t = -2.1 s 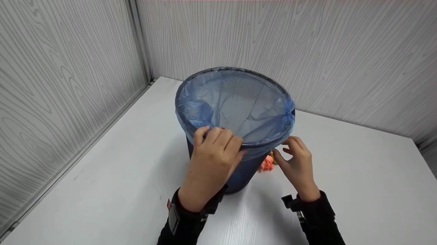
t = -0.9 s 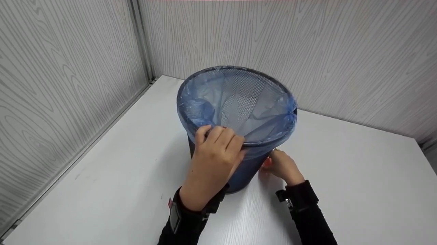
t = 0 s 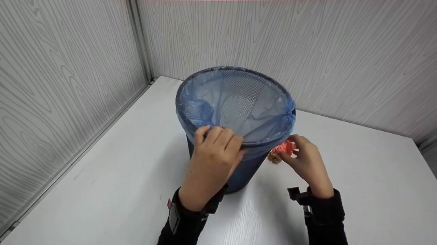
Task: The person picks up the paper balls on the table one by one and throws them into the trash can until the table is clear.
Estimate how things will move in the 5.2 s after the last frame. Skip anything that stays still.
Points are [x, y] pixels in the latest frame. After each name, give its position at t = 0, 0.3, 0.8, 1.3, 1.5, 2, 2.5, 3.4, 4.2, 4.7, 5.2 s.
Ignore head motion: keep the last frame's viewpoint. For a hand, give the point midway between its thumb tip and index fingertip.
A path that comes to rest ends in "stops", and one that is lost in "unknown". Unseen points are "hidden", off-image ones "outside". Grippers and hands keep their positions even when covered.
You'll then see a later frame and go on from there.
coral pink paper ball: [285, 148] [290, 147] [312, 146] [274, 116] [261, 127] hidden hidden hidden hidden hidden hidden
gold paper ball: [274, 157] [274, 157] [274, 157] [274, 157] [274, 157] [274, 157] [274, 157] [275, 155] [272, 161] [276, 153] [293, 140]
right hand: [279, 143] [286, 143] [312, 143] [274, 115] [265, 117] [281, 132] [285, 144] [268, 145] [269, 160] [273, 153] [288, 137]

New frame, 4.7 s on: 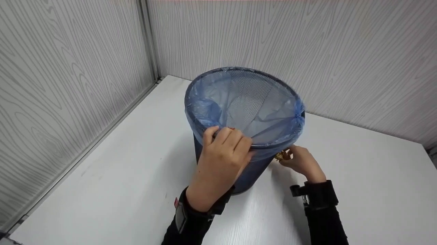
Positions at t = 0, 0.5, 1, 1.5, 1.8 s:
gold paper ball: [283, 155] [301, 143] [320, 134] [294, 118] hidden
right hand: [279, 155] [295, 140] [316, 132] [291, 116] [287, 117]

